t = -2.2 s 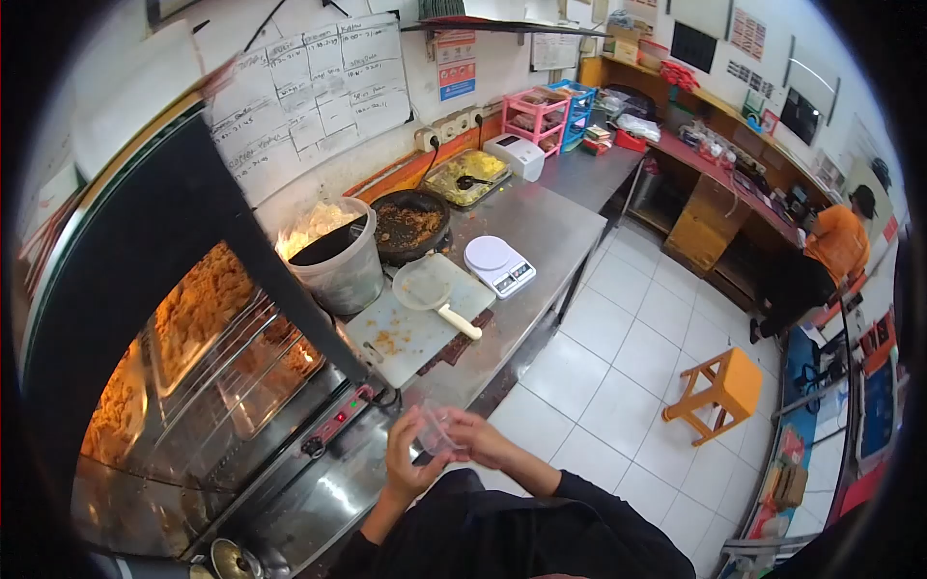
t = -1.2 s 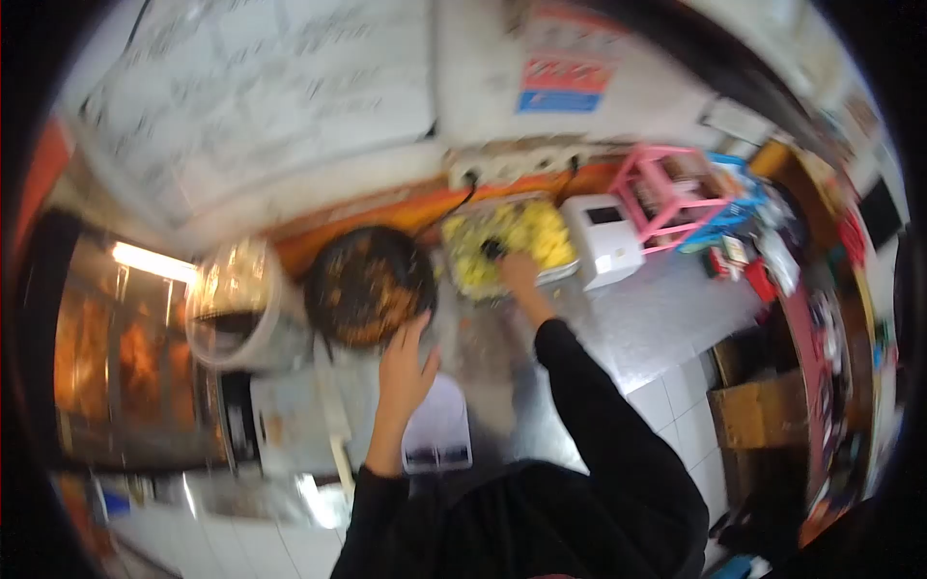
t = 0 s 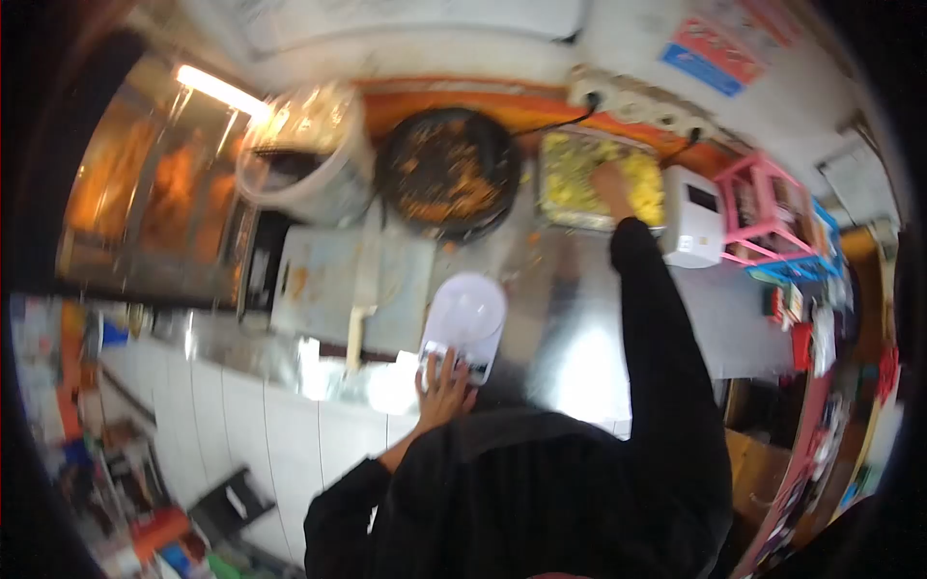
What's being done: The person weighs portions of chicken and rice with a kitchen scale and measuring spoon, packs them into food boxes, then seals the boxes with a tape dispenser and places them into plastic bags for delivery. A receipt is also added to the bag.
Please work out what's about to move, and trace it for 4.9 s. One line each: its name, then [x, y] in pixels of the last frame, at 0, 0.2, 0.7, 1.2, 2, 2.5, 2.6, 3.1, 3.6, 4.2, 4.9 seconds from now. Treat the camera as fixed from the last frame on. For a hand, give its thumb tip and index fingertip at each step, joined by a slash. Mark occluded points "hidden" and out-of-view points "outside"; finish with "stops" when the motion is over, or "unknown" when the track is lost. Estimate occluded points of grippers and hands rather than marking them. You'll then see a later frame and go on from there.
black measuring spoon: [601, 169] [604, 163] [630, 178] [629, 184] [620, 195] [613, 203] [614, 198] [593, 209] [503, 304] [490, 301] [497, 299]
left hand: [471, 394]/[463, 366] [470, 387]/[461, 366] [470, 389]/[463, 367] [511, 364]/[516, 346] [598, 269]/[589, 220] unknown
right hand: [593, 170]/[595, 172] [599, 171]/[614, 162] [610, 193]/[622, 168] [615, 192]/[621, 173] [608, 199]/[613, 200] [620, 196]/[629, 208] [624, 192]/[629, 205] [611, 211]/[620, 238] [519, 307]/[532, 340] [490, 320]/[483, 319] [502, 319]/[495, 310]

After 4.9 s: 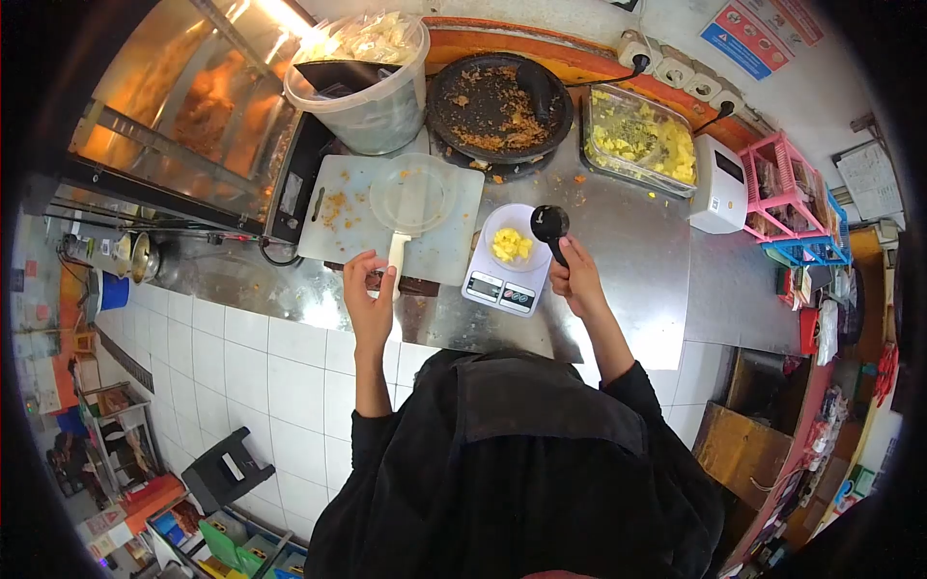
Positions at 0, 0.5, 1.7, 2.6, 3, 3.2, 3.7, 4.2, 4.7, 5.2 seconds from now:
small clear plastic cup: [511, 243] [511, 243] [556, 301] [711, 365] [738, 315] [758, 299] stops
black measuring spoon: [550, 229] [657, 155] [637, 126] [637, 126] [637, 126] hidden hidden hidden hidden hidden
round translucent lid: [411, 194] [411, 194] [421, 187] [601, 275] hidden hidden hidden hidden hidden hidden
black pen: hidden hidden hidden hidden hidden hidden [812, 309] [792, 307] [814, 305] [820, 315]
left hand: [391, 269]/[385, 262] [394, 277]/[374, 259] [388, 207]/[377, 182] [582, 259]/[561, 263] [762, 293]/[768, 275] [788, 313]/[787, 308] [782, 314]/[774, 302] [793, 305]/[779, 291] [788, 305]/[772, 289] [801, 301]/[798, 309]
right hand: [564, 240]/[554, 234] [660, 163]/[675, 157] [552, 321]/[588, 280] [725, 392]/[758, 373] [755, 336]/[772, 312] [786, 333]/[800, 319] [821, 312]/[823, 307] [804, 315]/[802, 312] [826, 312]/[825, 309] [831, 318]/[830, 316]

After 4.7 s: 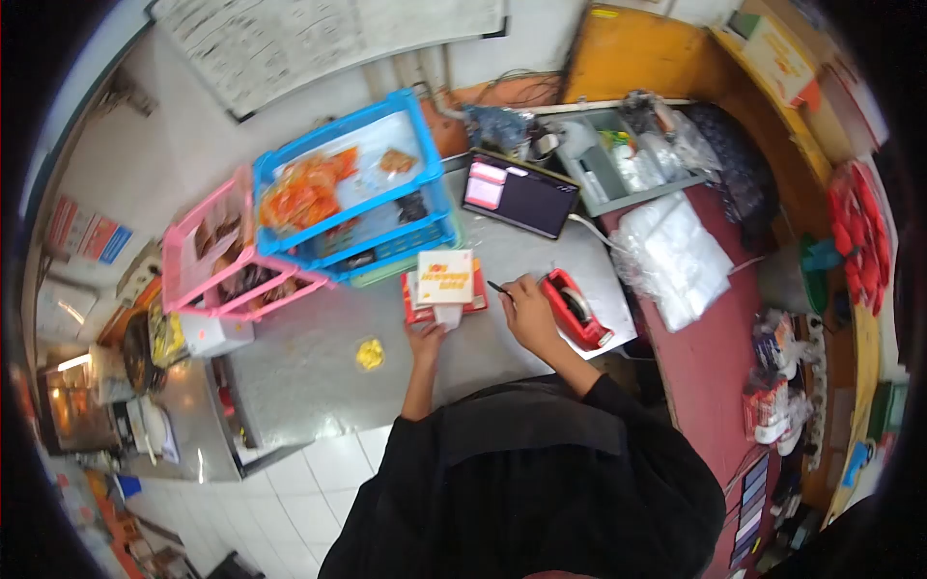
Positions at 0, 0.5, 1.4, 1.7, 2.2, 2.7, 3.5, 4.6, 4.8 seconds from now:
clear plastic cup lid: hidden hidden [576, 131] [590, 121] [526, 264] [517, 321] [467, 294] [352, 360] [354, 359]
clear plastic cup lid: hidden hidden hidden hidden [532, 262] [535, 316] [609, 139] hidden hidden
black pen: [498, 288] [571, 276] [558, 273] stops
left hand: [443, 324]/[406, 318] [421, 322]/[427, 336] [432, 333]/[413, 327] [435, 327]/[415, 320] [559, 308]/[502, 219] [537, 359]/[510, 276] [457, 302]/[446, 296] [345, 389]/[317, 376] [324, 405]/[297, 391]
right hand: [507, 294]/[509, 288] [577, 275]/[579, 271] [591, 139]/[592, 134] [606, 122]/[608, 120] [538, 258]/[513, 263] [547, 300]/[511, 264] [601, 140]/[617, 132] [367, 381]/[339, 343] [361, 374]/[338, 340]

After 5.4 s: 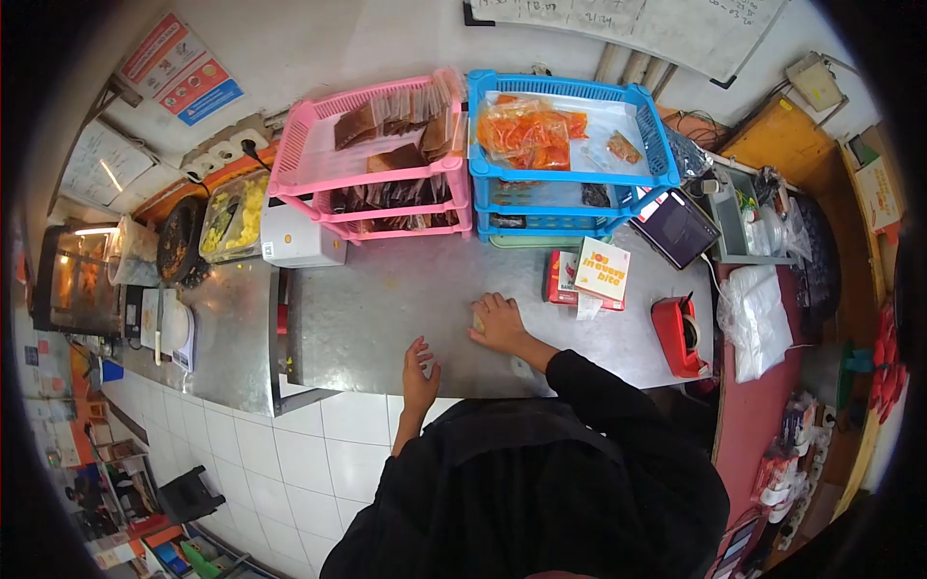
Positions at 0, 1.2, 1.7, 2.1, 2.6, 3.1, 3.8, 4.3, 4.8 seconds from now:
small clear plastic cup: [479, 321] [562, 366] [651, 392] [677, 394] [702, 395] [699, 395] [707, 405] [696, 399] [682, 407]
clear plastic cup lid: [481, 318] [575, 370] [663, 396] [687, 397] [712, 398] [707, 397] [713, 406] [700, 400] [685, 406]
left hand: [438, 365]/[423, 338] [571, 355]/[569, 357] [657, 380]/[654, 387] [682, 385]/[681, 386] [710, 383]/[708, 384] [710, 383]/[707, 385] [714, 381]/[710, 383] [697, 373]/[695, 373] [677, 382]/[676, 381]
right hand: [473, 331]/[475, 306] [584, 344]/[576, 358] [711, 356]/[712, 355] [713, 369]/[709, 373] [719, 412]/[719, 418] [714, 400]/[720, 392] [718, 408]/[715, 395] [709, 403]/[705, 392] [695, 412]/[693, 403]

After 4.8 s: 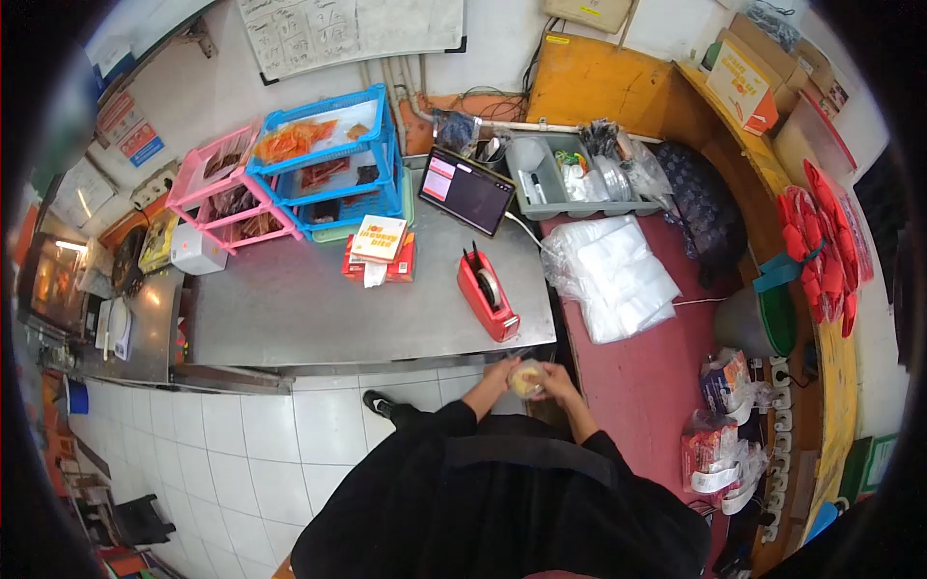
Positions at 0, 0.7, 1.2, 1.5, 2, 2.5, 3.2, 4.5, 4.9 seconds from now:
small clear plastic cup: [527, 379] [451, 362] [390, 329] [390, 329] [390, 329] [386, 331] [382, 334] [380, 329] [376, 326]
clear plastic cup lid: [527, 378] [451, 360] [390, 327] [390, 327] [390, 327] [387, 329] [383, 332] [381, 327] [376, 324]
white paper receipt: [374, 274] [374, 274] [374, 273] [368, 286] [362, 276] [390, 317] [392, 328] [387, 326] [378, 323]
left hand: [519, 354]/[520, 355] [454, 354]/[468, 353] [372, 275]/[350, 272] [368, 285]/[356, 280] [359, 284]/[367, 267] [388, 337]/[392, 319] stops
right hand: [526, 376]/[529, 369] [452, 364]/[449, 342] [403, 303]/[408, 280] [509, 303]/[512, 307] [376, 270]/[394, 239] [506, 301]/[514, 300] [525, 339]/[524, 341] [397, 332]/[400, 335] [382, 328]/[401, 321]

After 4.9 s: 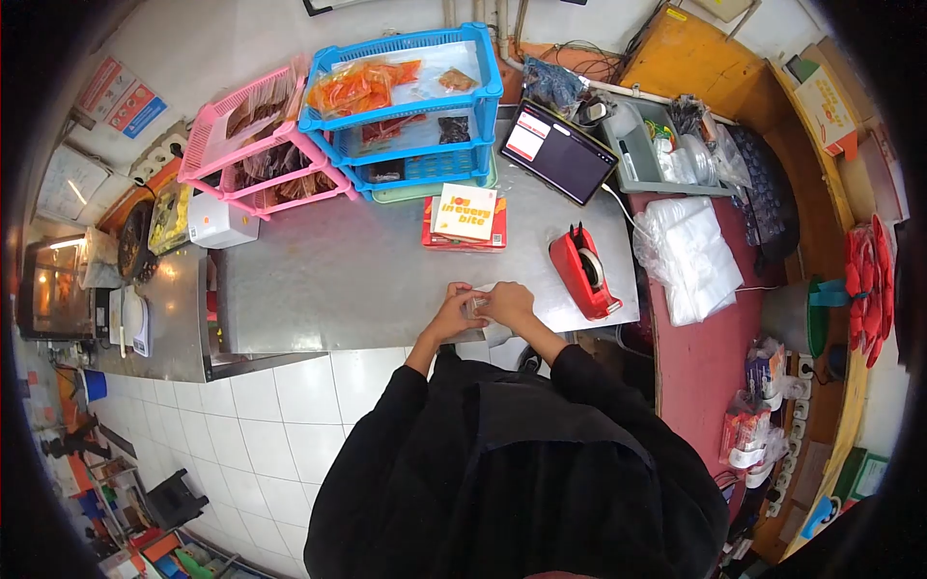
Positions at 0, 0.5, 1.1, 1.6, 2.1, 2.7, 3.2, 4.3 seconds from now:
small clear plastic cup: [471, 308] [480, 308] [469, 307] [413, 281] stops
clear plastic cup lid: [471, 307] [480, 306] [459, 301] [416, 278] [417, 269] [413, 276] stops
white paper receipt: [475, 307] [491, 314] [453, 307] [420, 285] [422, 269] [423, 282] stops
clear plastic bag: hidden hidden hidden [710, 256] [702, 247] [785, 246] [634, 301] [602, 273]
left hand: [486, 326]/[485, 296] [486, 316]/[477, 294] [457, 277]/[488, 291] [401, 276]/[404, 276] [434, 270]/[409, 275] [430, 287]/[386, 288] [652, 287]/[634, 232] [539, 304]/[535, 315]
right hand: [478, 310]/[496, 301] [487, 310]/[498, 309] [487, 307]/[502, 300] [705, 272]/[706, 264] [691, 258]/[693, 258] [831, 236]/[813, 232] [677, 256]/[677, 242] [676, 229]/[664, 233]

